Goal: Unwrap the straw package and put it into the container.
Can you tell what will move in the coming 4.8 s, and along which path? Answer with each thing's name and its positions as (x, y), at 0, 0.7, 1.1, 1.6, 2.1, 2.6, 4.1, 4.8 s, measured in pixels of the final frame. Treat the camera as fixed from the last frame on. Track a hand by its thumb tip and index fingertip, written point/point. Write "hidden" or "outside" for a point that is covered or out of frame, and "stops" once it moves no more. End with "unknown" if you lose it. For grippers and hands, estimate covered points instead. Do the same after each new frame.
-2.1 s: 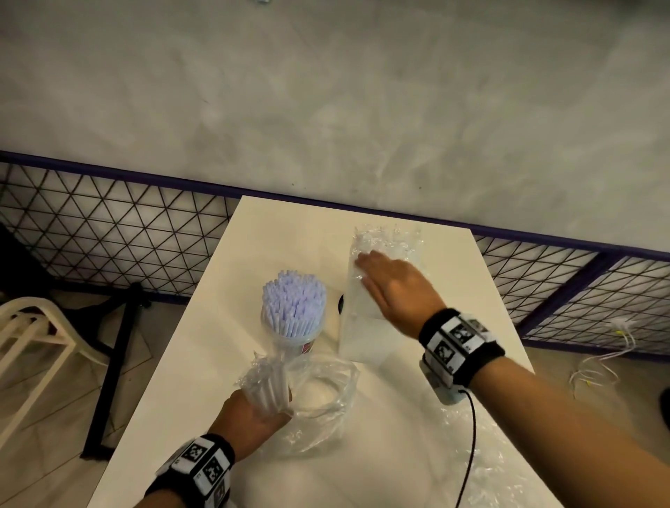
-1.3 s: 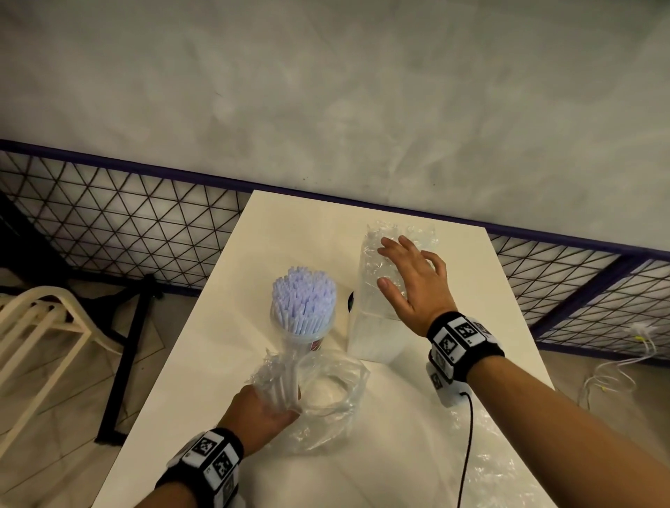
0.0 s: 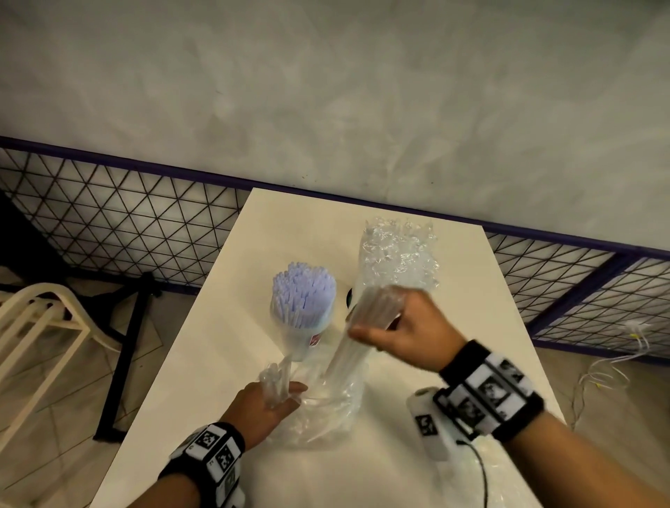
clear plastic straw bag: (319, 406) (321, 400) (320, 400) (321, 400) (321, 400) (323, 400) (333, 429) (338, 400)
bunch of clear wrapped straws: (361, 335) (443, 260) hidden hidden hidden hidden hidden hidden
bunch of clear wrapped straws: (276, 383) (279, 382) (280, 381) (281, 384) (281, 382) (284, 381) (329, 390) (388, 320)
left hand: (300, 402)/(307, 390) (301, 404)/(308, 393) (303, 404)/(309, 392) (302, 404)/(309, 392) (303, 403)/(309, 392) (303, 402)/(310, 392) (328, 417)/(328, 407) (320, 424)/(319, 375)
right hand: (349, 328)/(355, 322) (430, 262)/(429, 254) (418, 270)/(427, 216) (382, 289)/(384, 253) (363, 268)/(395, 223) (354, 263)/(381, 212) (318, 405)/(312, 383) (381, 314)/(376, 319)

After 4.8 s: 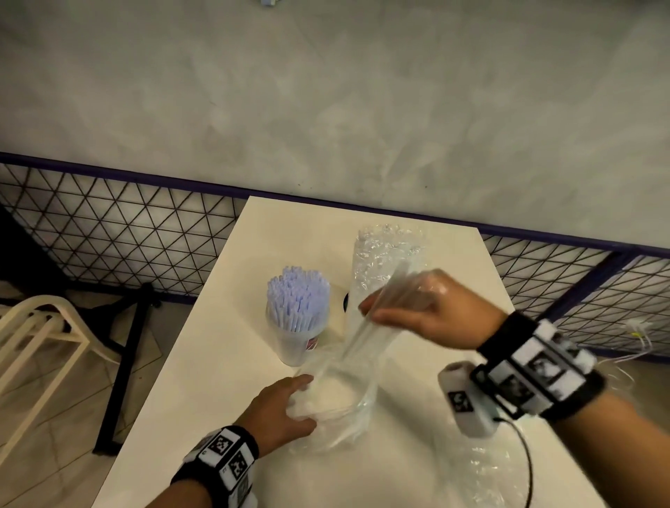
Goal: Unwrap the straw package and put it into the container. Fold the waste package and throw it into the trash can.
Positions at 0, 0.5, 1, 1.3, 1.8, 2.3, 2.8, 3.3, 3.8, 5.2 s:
clear plastic straw bag: (335, 403) (322, 392) (322, 392) (322, 392) (322, 392) (322, 392) (322, 392) (322, 392) (322, 392) (352, 380)
bunch of clear wrapped straws: (379, 319) (421, 236) hidden hidden hidden hidden hidden hidden hidden hidden
left hand: (316, 428)/(316, 379) (307, 432)/(313, 393) unknown
right hand: (372, 314)/(367, 319) (404, 227)/(397, 223) unknown

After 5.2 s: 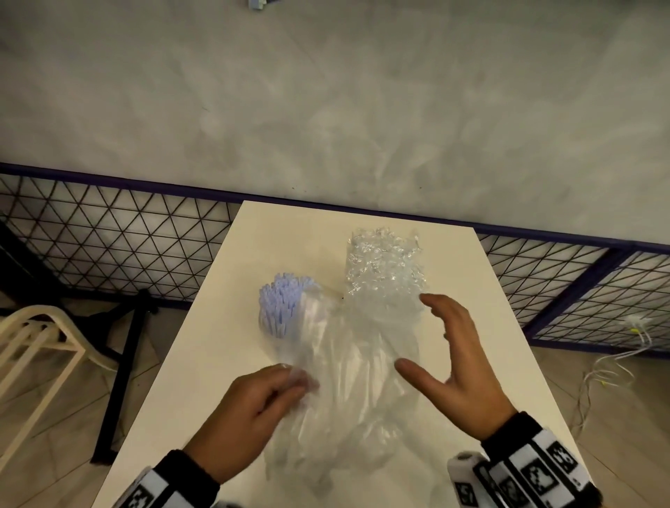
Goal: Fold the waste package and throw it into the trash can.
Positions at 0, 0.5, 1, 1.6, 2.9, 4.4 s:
clear plastic straw bag: (345, 388) (341, 338) (364, 350) (354, 336) (338, 355) (374, 358)
left hand: (305, 385)/(318, 391) (263, 342)/(284, 335) (265, 375)/(272, 383) (241, 352)/(252, 304) (293, 344)/(284, 260) (370, 353)/(359, 304)
right hand: (398, 363)/(418, 298) (418, 345)/(405, 311) (461, 330)/(454, 293) (483, 321)/(497, 299) (386, 348)/(403, 277) (395, 354)/(395, 332)

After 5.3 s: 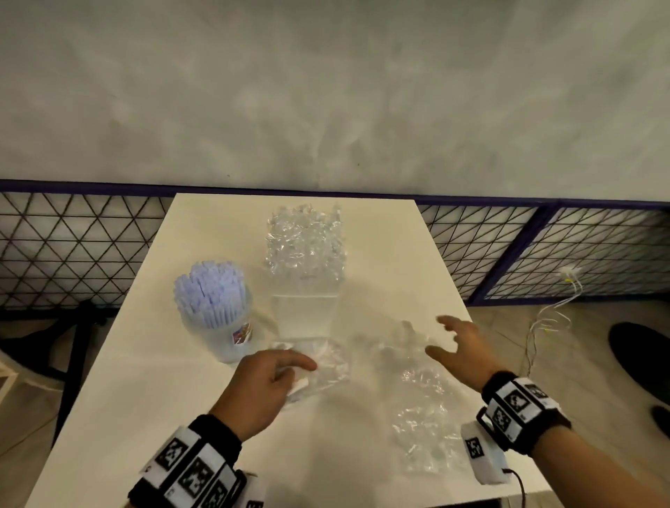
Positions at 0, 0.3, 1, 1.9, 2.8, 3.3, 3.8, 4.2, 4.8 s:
crumpled clear plastic bag: (417, 400) (414, 395) (420, 370) (396, 365) (376, 366) (367, 360) (356, 366) (356, 355) (383, 354)
left hand: (288, 372)/(321, 374) (310, 383)/(321, 378) (369, 337)/(391, 386) (370, 355)/(368, 368) (367, 359)/(335, 395) (356, 324)/(370, 370) (359, 332)/(375, 341) (354, 358)/(366, 331) (372, 363)/(379, 337)
right hand: (425, 350)/(436, 319) (425, 403)/(458, 383) (451, 360)/(436, 340) (430, 347)/(420, 314) (410, 316)/(392, 274) (374, 336)/(369, 333) (386, 340)/(356, 314) (364, 389)/(353, 335) (390, 380)/(393, 324)

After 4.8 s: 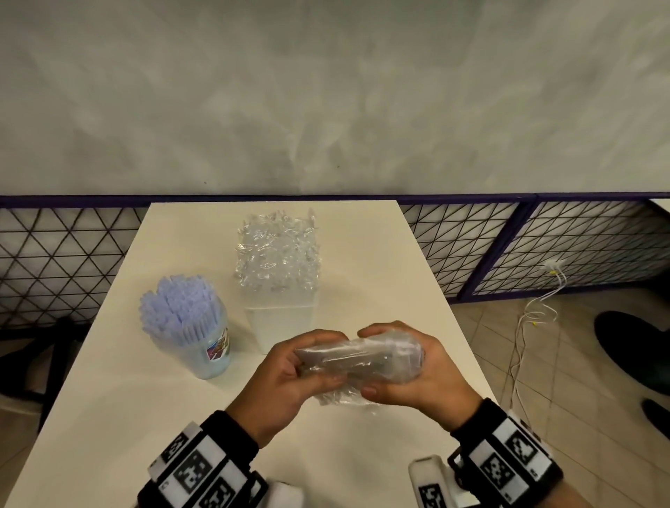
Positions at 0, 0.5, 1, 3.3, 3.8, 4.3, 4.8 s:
crumpled clear plastic bag: (359, 364) (370, 357) (367, 334) hidden (484, 479) hidden hidden
left hand: (344, 378)/(351, 350) (371, 379)/(354, 352) (359, 357)/(385, 327) unknown
right hand: (364, 394)/(367, 335) (388, 350)/(388, 347) (374, 313)/(376, 292) unknown

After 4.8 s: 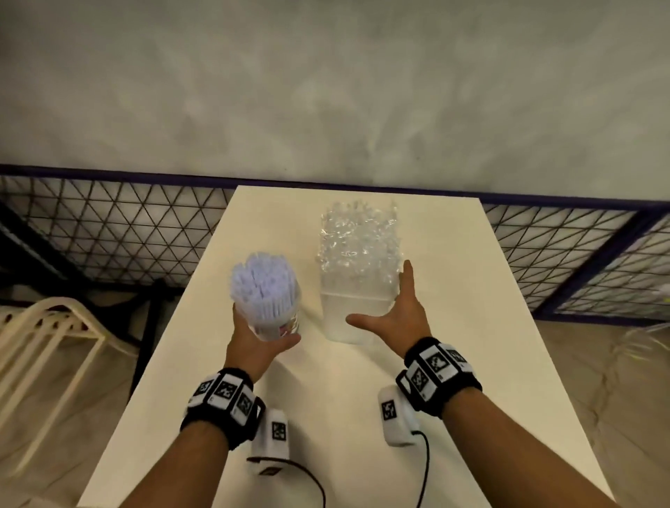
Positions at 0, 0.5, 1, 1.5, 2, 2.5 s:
cup of pale blue straws: (266, 297) (303, 269) (341, 215) (350, 200) stops
tall translucent straw container: (359, 274) (394, 253) (408, 210) (408, 193) stops
left hand: (297, 337)/(249, 298) (319, 297)/(292, 266) (354, 236)/(332, 215) (361, 219)/(338, 199) (362, 220)/(339, 200) (343, 230)/(310, 200)
right hand: (347, 317)/(405, 260) (388, 283)/(417, 252) (406, 230)/(429, 207) (408, 214)/(426, 191) (409, 213)/(427, 189) (408, 217)/(433, 184)

